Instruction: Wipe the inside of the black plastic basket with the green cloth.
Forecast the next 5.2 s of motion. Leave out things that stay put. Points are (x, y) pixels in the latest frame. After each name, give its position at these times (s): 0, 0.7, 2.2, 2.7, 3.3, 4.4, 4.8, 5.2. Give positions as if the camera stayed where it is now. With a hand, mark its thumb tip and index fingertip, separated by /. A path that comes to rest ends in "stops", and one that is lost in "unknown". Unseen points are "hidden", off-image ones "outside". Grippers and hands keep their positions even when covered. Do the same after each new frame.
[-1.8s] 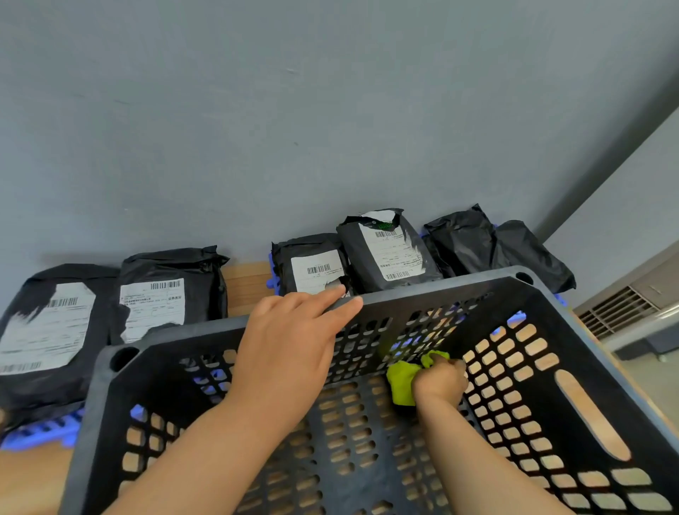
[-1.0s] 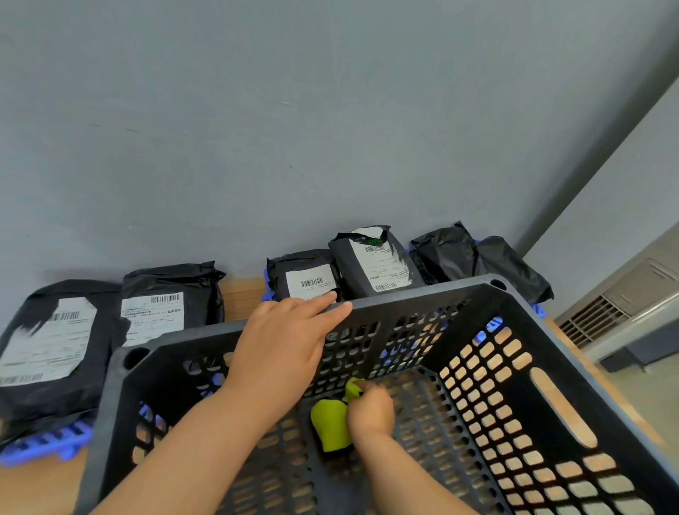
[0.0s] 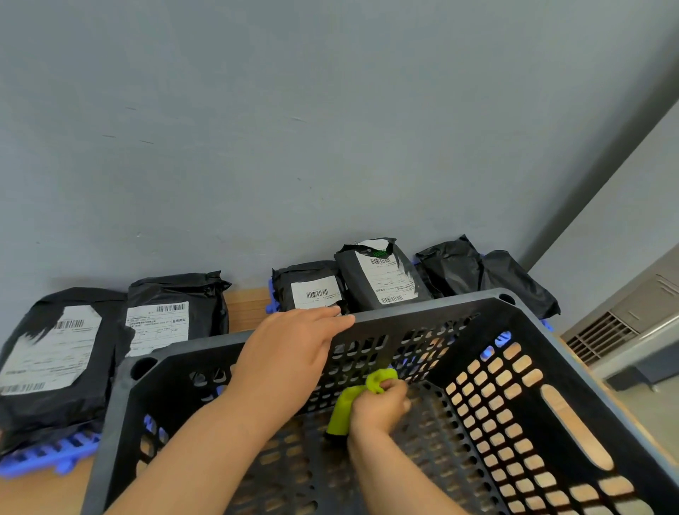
green cloth: (352, 402) (323, 421) (300, 420) (385, 382) (435, 352) (324, 378) (345, 379) (447, 349)
left hand: (328, 321)/(361, 297) (286, 319)/(320, 289) (240, 330)/(257, 309) stops
right hand: (375, 402)/(378, 387) (357, 411)/(349, 393) (334, 408)/(330, 384) (410, 370)/(415, 354) (461, 337)/(461, 339) (314, 382)/(335, 369) (366, 358)/(377, 353) (462, 334)/(481, 331)

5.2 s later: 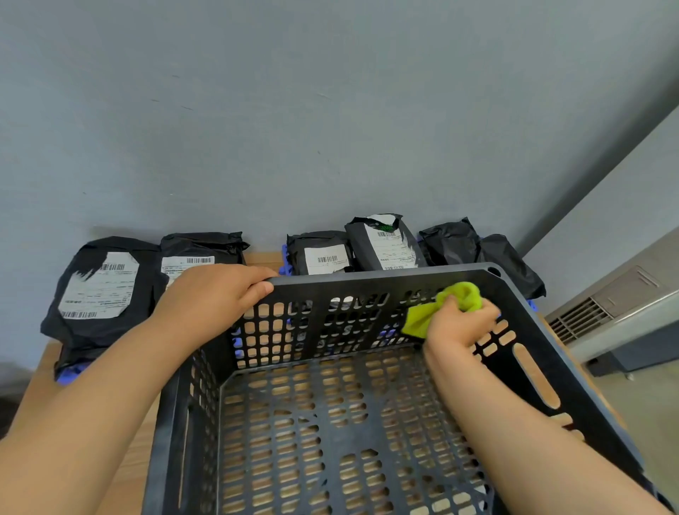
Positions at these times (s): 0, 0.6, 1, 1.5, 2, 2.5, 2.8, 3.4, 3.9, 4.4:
green cloth: (437, 309) (337, 315) (276, 330) (225, 325) (267, 328) (293, 342) (252, 342) (276, 348) (266, 355) (245, 351)
left hand: (269, 275)/(281, 261) (237, 253)/(250, 256) (230, 249)/(247, 255) (229, 250)/(245, 258) (243, 275)/(258, 274) (240, 273)/(253, 269) stops
right hand: (451, 297)/(468, 297) (339, 302)/(364, 293) (288, 313)/(302, 300) (223, 349)/(215, 308) (275, 348)/(261, 323) (287, 353)/(288, 329) (264, 362)/(250, 328) (297, 366)/(286, 357) (281, 362)/(263, 354) (243, 377)/(220, 360)

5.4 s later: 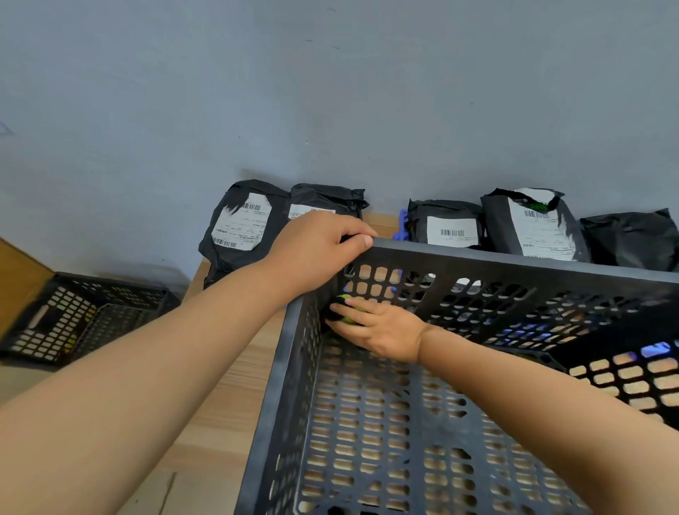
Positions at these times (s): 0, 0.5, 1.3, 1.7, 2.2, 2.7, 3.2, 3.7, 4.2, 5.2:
green cloth: (346, 310) (391, 317) (365, 330) (351, 336) (345, 352) (329, 353) (323, 424) outside outside (346, 388)
left hand: (367, 233)/(379, 230) (366, 233)/(379, 233) (368, 233)/(363, 235) (369, 232)/(358, 235) (363, 230)/(344, 249) (363, 229)/(354, 236) (363, 231)/(357, 235) (372, 230)/(371, 221) (367, 232)/(366, 214) (423, 256)/(435, 229)
right hand: (355, 329)/(335, 319) (392, 344)/(397, 341) (335, 345)/(325, 339) (361, 349)/(357, 338) (367, 374)/(355, 349) (348, 366)/(323, 336) (344, 441)/(310, 408) outside/(288, 511) outside (374, 415)/(341, 392)

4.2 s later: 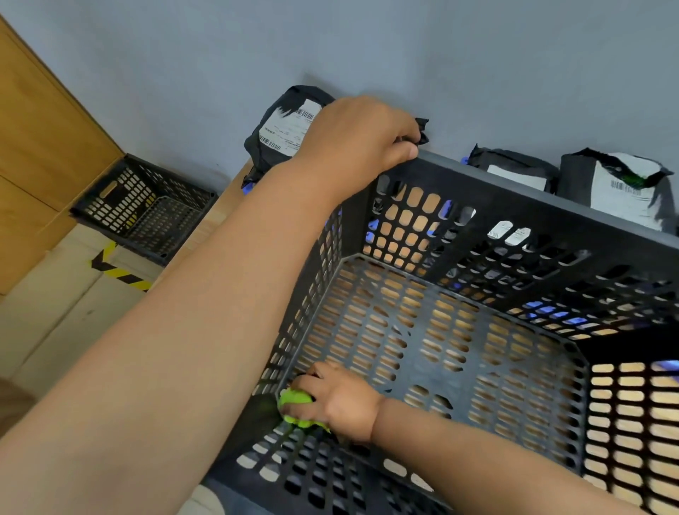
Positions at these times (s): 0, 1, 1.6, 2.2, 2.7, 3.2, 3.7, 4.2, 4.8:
green cloth: (297, 408) (351, 311) (340, 405) (339, 337) (382, 286) (342, 432) (377, 354) (402, 326) (375, 442)
left hand: (413, 138)/(419, 122) (468, 181)/(493, 156) (467, 178)/(493, 154) (465, 176)/(492, 151) (458, 174)/(494, 149) stops
right hand: (313, 411)/(282, 404) (370, 343)/(345, 313) (353, 422)/(324, 400) (356, 352)/(336, 335) (396, 318)/(382, 296) (366, 449)/(330, 434) (392, 372)/(367, 348) (423, 345)/(400, 321) (397, 443)/(362, 434)

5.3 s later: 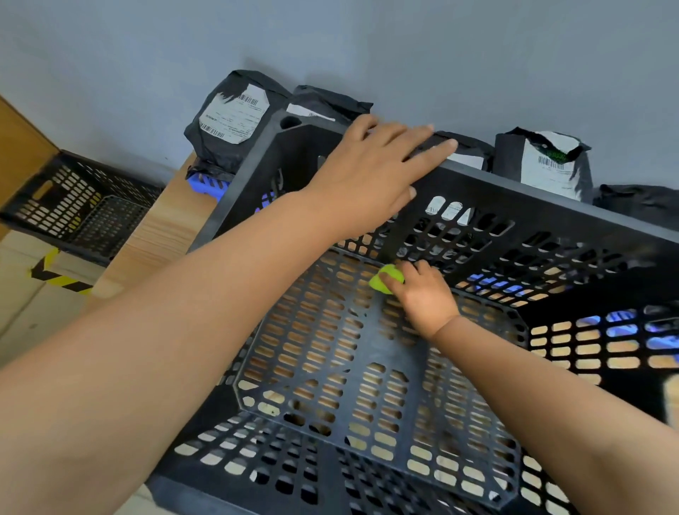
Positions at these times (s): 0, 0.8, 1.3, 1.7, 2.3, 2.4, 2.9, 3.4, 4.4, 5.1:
green cloth: (387, 279) (372, 415) (391, 348) (417, 293) (395, 390) (398, 418) (416, 378) (445, 304) (434, 429) (462, 311)
left hand: (409, 184)/(446, 134) (413, 205)/(471, 161) (413, 206)/(469, 161) (413, 204)/(472, 162) (423, 205)/(476, 158) (425, 205)/(479, 158) (437, 212)/(486, 162) (439, 219)/(493, 170) stops
right hand: (419, 313)/(392, 280) (389, 450)/(359, 427) (405, 364)/(382, 347) (442, 321)/(419, 297) (409, 406)/(383, 378) (416, 428)/(385, 403) (438, 415)/(409, 386) (461, 316)/(437, 295) (454, 427)/(424, 404) (481, 327)/(462, 294)

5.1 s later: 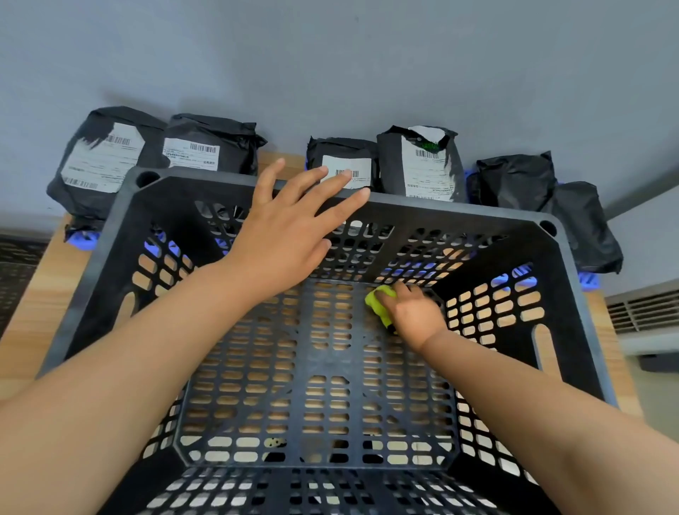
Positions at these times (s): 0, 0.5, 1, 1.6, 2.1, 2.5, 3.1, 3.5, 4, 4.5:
green cloth: (381, 304) (382, 359) (400, 442) (405, 321) (402, 324) (410, 381) (414, 320) (423, 373) (429, 449) (411, 365)
right hand: (399, 314)/(378, 288) (406, 369)/(372, 347) (422, 433)/(383, 422) (419, 320)/(403, 300) (418, 336)/(394, 308) (423, 380)/(396, 360) (434, 333)/(418, 302) (441, 382)/(415, 355) (443, 442)/(413, 426) (419, 373)/(426, 345)

